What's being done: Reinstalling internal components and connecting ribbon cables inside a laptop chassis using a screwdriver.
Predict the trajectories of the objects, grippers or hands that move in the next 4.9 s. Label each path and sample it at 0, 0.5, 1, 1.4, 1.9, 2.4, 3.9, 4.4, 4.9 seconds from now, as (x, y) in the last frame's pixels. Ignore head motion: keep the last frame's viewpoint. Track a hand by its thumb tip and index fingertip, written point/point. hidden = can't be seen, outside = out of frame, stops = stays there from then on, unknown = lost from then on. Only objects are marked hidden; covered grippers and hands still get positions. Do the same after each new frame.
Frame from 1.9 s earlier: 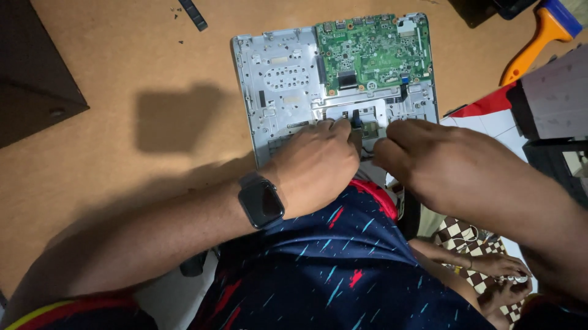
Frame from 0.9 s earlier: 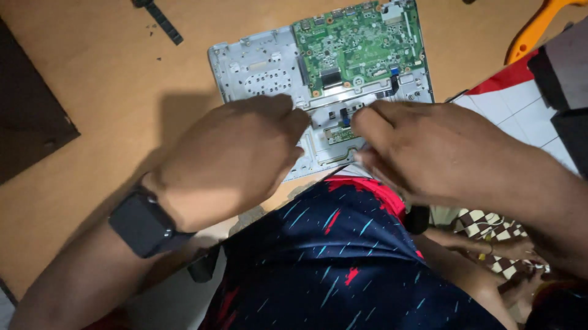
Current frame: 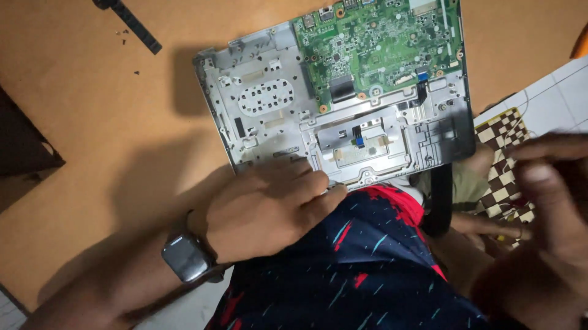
open laptop chassis with green motherboard: (338, 96) (339, 98) (339, 94) (337, 97) (325, 96) (327, 94) (325, 105) stops
red-handled screwdriver: hidden hidden hidden hidden (390, 177) (430, 215) (383, 207) (382, 196) (381, 185)
left hand: (320, 201)/(338, 188) (332, 199)/(334, 192) (335, 193)/(324, 199) (330, 202)/(330, 194) (321, 187)/(318, 199) (318, 186)/(332, 182) (325, 189)/(339, 176) (326, 195)/(335, 182) (371, 187)/(377, 180)
right hand: (533, 169)/(520, 153) (397, 192)/(394, 176) (385, 186)/(387, 177) (383, 186)/(387, 178) (385, 177)/(388, 180) (441, 211)/(436, 185) (406, 210)/(402, 210) (404, 212)/(390, 204) (381, 223)/(378, 183)

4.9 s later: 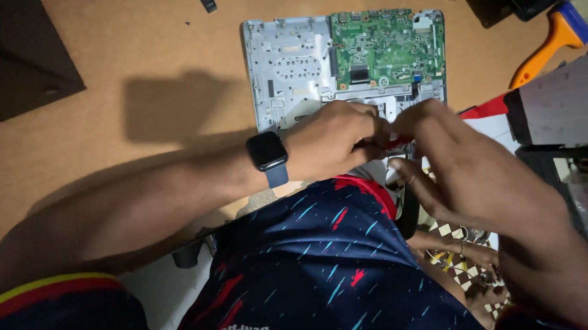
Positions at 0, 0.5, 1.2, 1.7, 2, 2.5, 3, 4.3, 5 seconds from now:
open laptop chassis with green motherboard: (345, 86) (345, 86) (345, 86) (345, 86) (345, 86) (345, 86) (349, 84) (366, 83) (372, 76)
red-handled screwdriver: (393, 143) (401, 141) (390, 151) (396, 150) (387, 152) (399, 153) (417, 154) (435, 148) (431, 153)
left hand: (380, 152)/(383, 148) (382, 155)/(377, 153) (342, 153)/(348, 157) (348, 149)/(348, 155) (350, 155)/(341, 164) (346, 149)/(346, 156) (350, 164)/(351, 167) (370, 159)/(369, 155) (356, 140)/(363, 135)
right hand: (396, 165)/(397, 133) (396, 162)/(415, 131) (422, 149)/(399, 138) (419, 150)/(399, 134) (418, 150)/(391, 140) (413, 157)/(407, 144) (438, 155)/(430, 147) (447, 140)/(445, 141) (441, 147)/(443, 145)

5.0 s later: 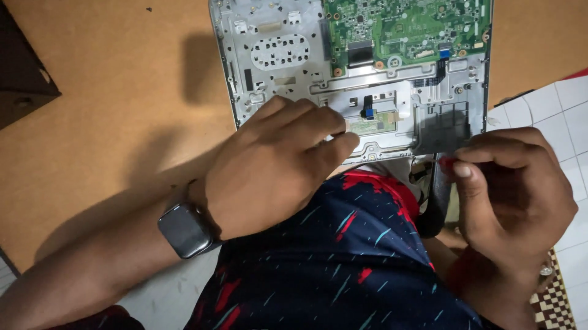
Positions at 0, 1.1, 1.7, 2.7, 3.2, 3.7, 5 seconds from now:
open laptop chassis with green motherboard: (355, 66) (342, 69) (349, 72) (343, 76) (334, 76) stops
red-handled screwdriver: (446, 162) (420, 167) (420, 169) (400, 188) (349, 188) (309, 179) (403, 112)
left hand: (337, 148)/(346, 143) (341, 151)/(333, 161) (336, 149)/(342, 153) (310, 160)/(326, 147) (285, 188)/(310, 184) (226, 150)/(221, 166) (178, 112)/(180, 120)
right hand: (461, 156)/(465, 152) (418, 170)/(417, 156) (420, 171)/(417, 161) (391, 186)/(391, 178) (345, 191)/(341, 174) (304, 181)/(291, 163) (396, 116)/(390, 89)

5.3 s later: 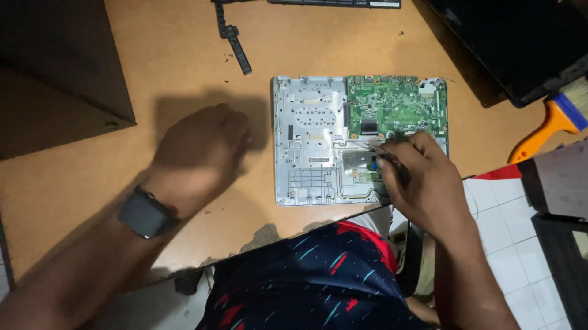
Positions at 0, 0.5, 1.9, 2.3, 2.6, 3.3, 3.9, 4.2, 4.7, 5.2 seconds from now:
red-handled screwdriver: (390, 158) (404, 170) (362, 151) (358, 150) (353, 153) (358, 151) (361, 153) (364, 153) (356, 156) (404, 144)
left hand: (241, 142)/(245, 146) (348, 207)/(358, 186) (340, 209)/(354, 189) (339, 209)/(352, 191) (339, 211)/(353, 192) (317, 156)/(328, 158) (338, 155)/(344, 163) (338, 156)/(343, 158) (338, 155)/(346, 156) (329, 148)/(342, 152)
right hand: (384, 163)/(383, 150) (425, 199)/(403, 153) (367, 152)/(388, 158) (357, 148)/(383, 136) (394, 155)/(361, 155) (384, 163)/(362, 153) (361, 154)/(386, 151) (362, 162)/(366, 145) (364, 160)/(368, 151) (428, 146)/(415, 141)

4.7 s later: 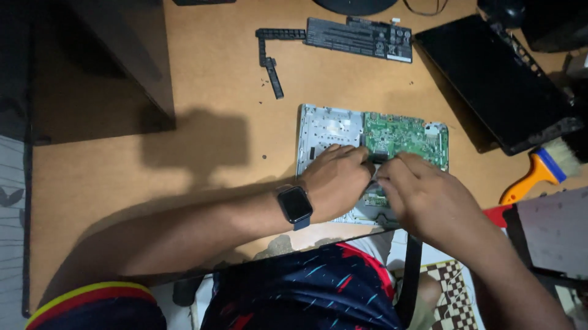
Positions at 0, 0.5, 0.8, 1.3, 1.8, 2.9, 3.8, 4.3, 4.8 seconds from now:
red-handled screwdriver: (375, 182) (419, 175) (446, 179) (437, 185) (438, 190) (480, 206) (523, 227) (508, 217) (449, 186)
left hand: (355, 181)/(361, 183) (347, 174)/(358, 179) (355, 174)/(363, 173) (356, 182)/(357, 182) (353, 177)/(356, 188) (254, 146)/(255, 143) (372, 198)/(379, 191) (378, 224)/(400, 178) (387, 222)/(387, 217)
right hand: (382, 186)/(385, 179) (439, 178)/(428, 174) (465, 181)/(457, 181) (452, 188)/(449, 185) (453, 193)/(449, 192) (463, 200)/(472, 200) (561, 227)/(520, 223) (501, 212)/(497, 207) (439, 181)/(436, 176)

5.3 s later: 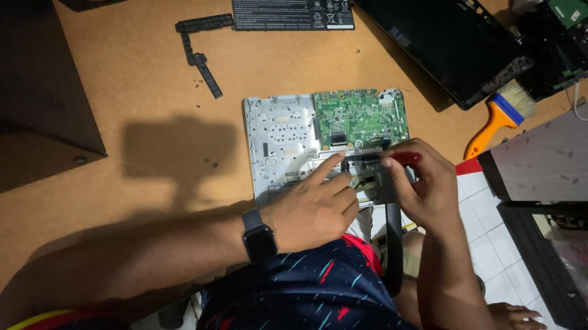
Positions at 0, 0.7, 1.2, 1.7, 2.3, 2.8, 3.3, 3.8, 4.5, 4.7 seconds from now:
red-handled screwdriver: (397, 159) (384, 158) (384, 153) (375, 158) (378, 154) (390, 161) (397, 151) (415, 164) (439, 193) (399, 191)
left hand: (352, 199)/(348, 202) (344, 207)/(338, 217) (342, 208)/(341, 213) (345, 206)/(340, 216) (346, 207)/(341, 215) (353, 207)/(348, 210) (357, 200)/(347, 200) (361, 197)/(361, 172) (231, 141)/(228, 158) (197, 150)/(208, 167)
right hand: (384, 156)/(383, 152) (390, 162)/(392, 163) (371, 160)/(401, 156) (380, 158)/(391, 163) (369, 171)/(373, 145) (357, 165)/(363, 156) (371, 162)/(377, 142) (372, 175)/(382, 157) (420, 182)/(411, 177) (392, 174)/(391, 157)

